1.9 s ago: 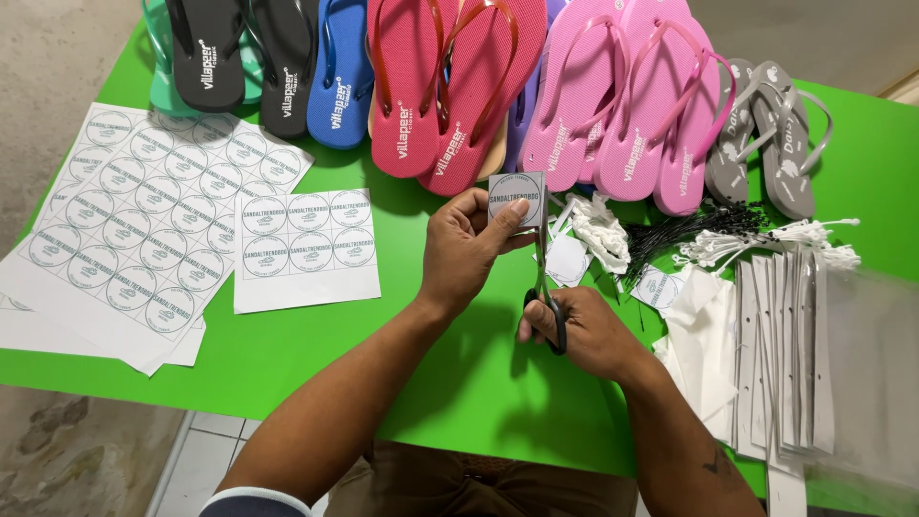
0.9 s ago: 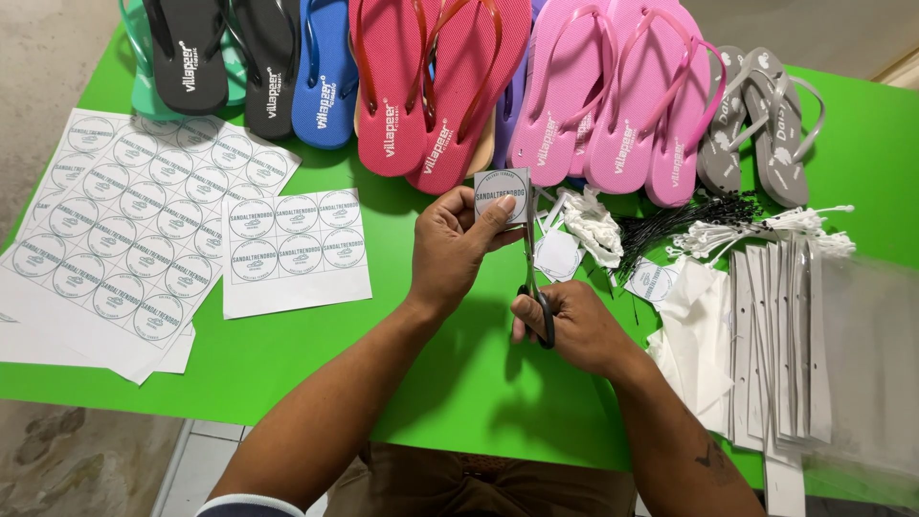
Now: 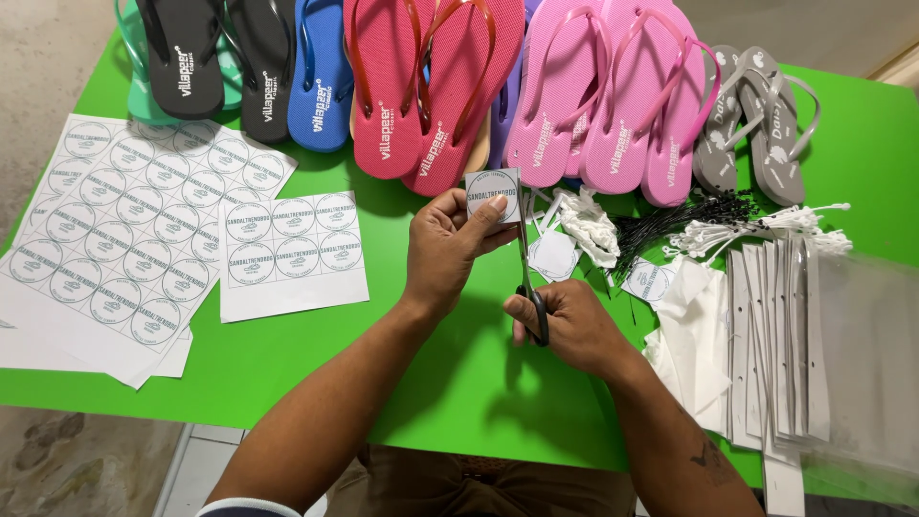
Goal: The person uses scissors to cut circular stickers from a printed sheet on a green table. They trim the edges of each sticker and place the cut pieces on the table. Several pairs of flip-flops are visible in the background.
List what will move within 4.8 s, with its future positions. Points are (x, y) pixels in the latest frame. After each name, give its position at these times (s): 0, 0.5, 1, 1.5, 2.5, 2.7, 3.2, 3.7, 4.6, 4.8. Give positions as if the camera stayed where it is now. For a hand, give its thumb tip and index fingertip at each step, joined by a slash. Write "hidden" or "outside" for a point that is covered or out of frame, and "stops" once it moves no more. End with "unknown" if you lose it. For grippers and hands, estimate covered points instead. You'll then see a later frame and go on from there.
black-handled scissors: (526, 267) (525, 267) (518, 270) (520, 271) (524, 271) (524, 270) (656, 237) (627, 224) (615, 228) (640, 234)
square paper sticker with round logo: (492, 195) (490, 195) (480, 203) (483, 207) (489, 214) (489, 213) (523, 244) (544, 246) (531, 231) (518, 215)
left hand: (505, 197)/(495, 208) (500, 195)/(493, 206) (494, 189)/(490, 193) (496, 193)/(492, 198) (504, 200)/(500, 207) (505, 199)/(501, 206) (541, 237)/(534, 240) (479, 189)/(517, 219) (542, 239)/(532, 244) (532, 223)/(523, 231)
right hand: (502, 296)/(513, 337) (503, 298)/(515, 339) (494, 304)/(513, 343) (496, 305)/(515, 342) (498, 302)/(516, 339) (499, 302)/(515, 336) (582, 243)/(584, 236) (576, 236)/(610, 230) (560, 244)/(594, 239) (578, 246)/(570, 245)

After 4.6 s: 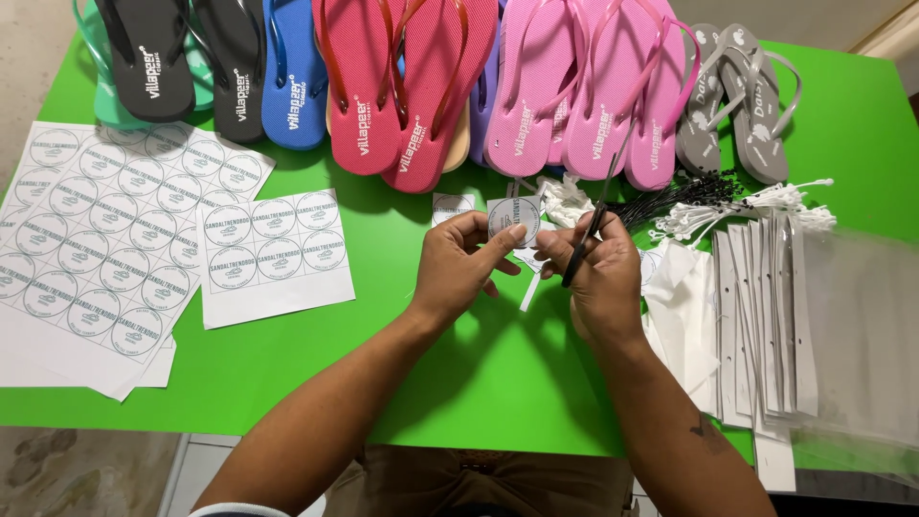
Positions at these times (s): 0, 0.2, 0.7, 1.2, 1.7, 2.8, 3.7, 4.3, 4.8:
black-handled scissors: (597, 215) (622, 221) (526, 255) (553, 229) (629, 221) (514, 263) stops
square paper sticker with round logo: (513, 223) (500, 207) (484, 197) (491, 205) (521, 227) (478, 186) stops
left hand: (524, 229)/(515, 236) (513, 214)/(505, 222) (495, 200)/(484, 209) (504, 209)/(488, 217) (524, 237)/(507, 239) (495, 195)/(486, 209) stops
right hand: (543, 234)/(577, 227) (561, 235)/(553, 234) (510, 280)/(508, 315) (528, 254)/(512, 282) (546, 243)/(554, 240) (503, 292)/(502, 321) (498, 291)/(502, 325) (491, 292)/(500, 326) (491, 292)/(499, 328)

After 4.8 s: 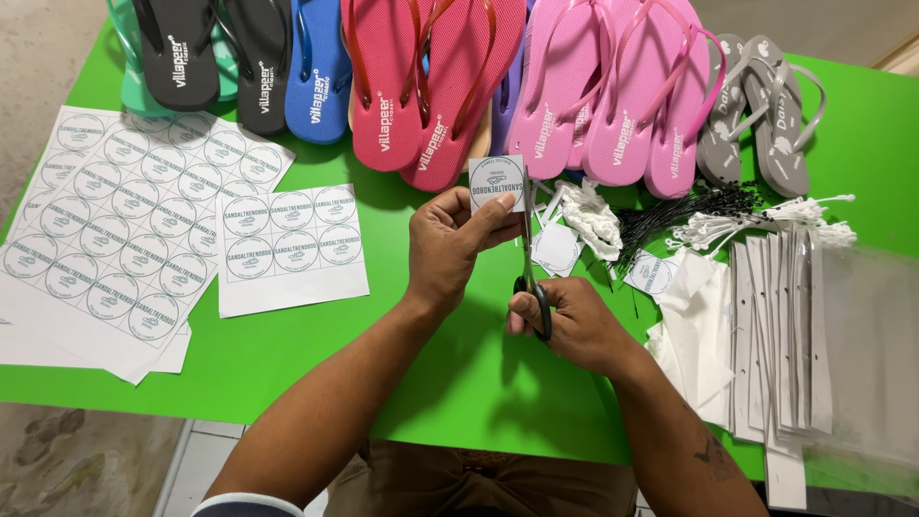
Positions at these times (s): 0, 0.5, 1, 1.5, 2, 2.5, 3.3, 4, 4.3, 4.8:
black-handled scissors: (527, 261) (527, 261) (528, 259) (597, 231) (528, 268) (540, 255) (546, 246) (581, 227) (674, 227) (614, 227)
square paper sticker with round logo: (495, 184) (495, 184) (497, 184) (507, 189) (482, 178) (513, 202) (522, 211) (524, 210) (547, 233) (542, 224)
left hand: (513, 194)/(503, 208) (513, 194)/(502, 208) (515, 194)/(504, 206) (524, 201)/(514, 213) (501, 186)/(491, 194) (526, 215)/(513, 222) (536, 224)/(524, 233) (531, 228)/(519, 236) (550, 251)/(537, 252) (533, 218)/(525, 222)
right hand: (507, 292)/(514, 329) (504, 292)/(513, 330) (501, 288)/(512, 327) (588, 258)/(527, 275) (516, 301)/(522, 329) (524, 282)/(522, 316) (526, 274)/(527, 311) (552, 242)/(535, 283) (598, 222)/(588, 225) (544, 253)/(557, 250)

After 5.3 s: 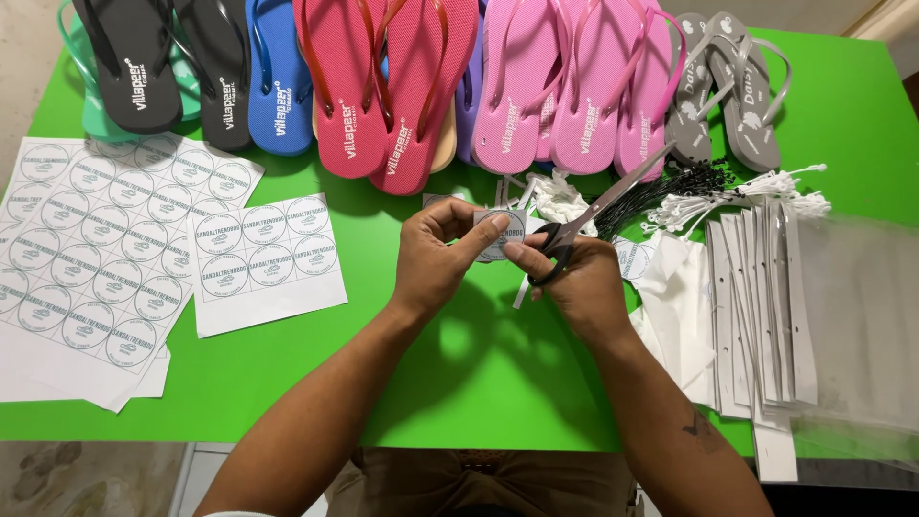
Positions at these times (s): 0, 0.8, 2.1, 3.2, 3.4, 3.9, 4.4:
black-handled scissors: (582, 221) (598, 218) (502, 258) stops
square paper sticker with round logo: (498, 234) (501, 218) (463, 190) (459, 190) stops
left hand: (501, 218)/(493, 217) (501, 215)/(491, 222) (476, 195)/(466, 205) stops
right hand: (507, 251)/(521, 243) (515, 238)/(528, 233) (492, 293)/(500, 321) (490, 290)/(502, 324) stops

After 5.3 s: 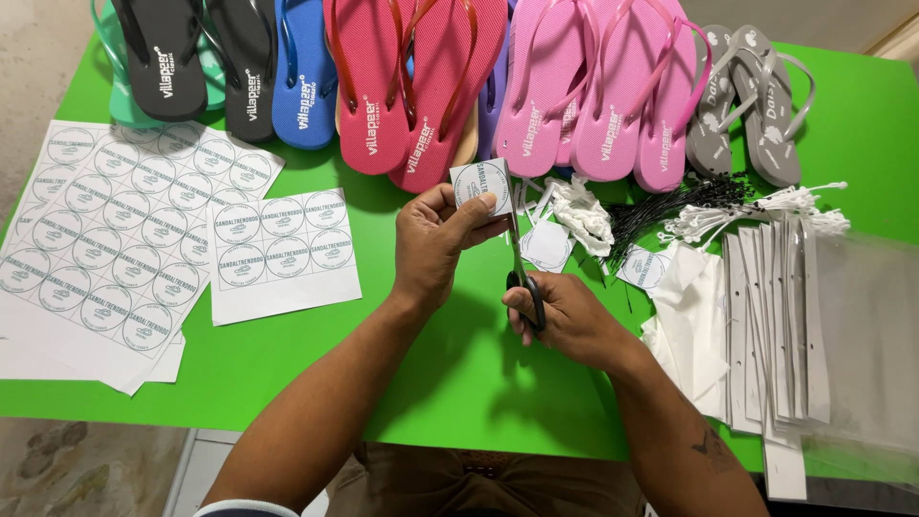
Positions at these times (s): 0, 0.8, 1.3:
black-handled scissors: (517, 254) (608, 215) (674, 226)
square paper sticker with round logo: (481, 188) (494, 192) (542, 237)
left hand: (495, 194)/(485, 202) (501, 203)/(493, 210) (546, 260)/(545, 257)
right hand: (505, 286)/(514, 322) (560, 239)/(542, 244) (576, 228)/(615, 219)

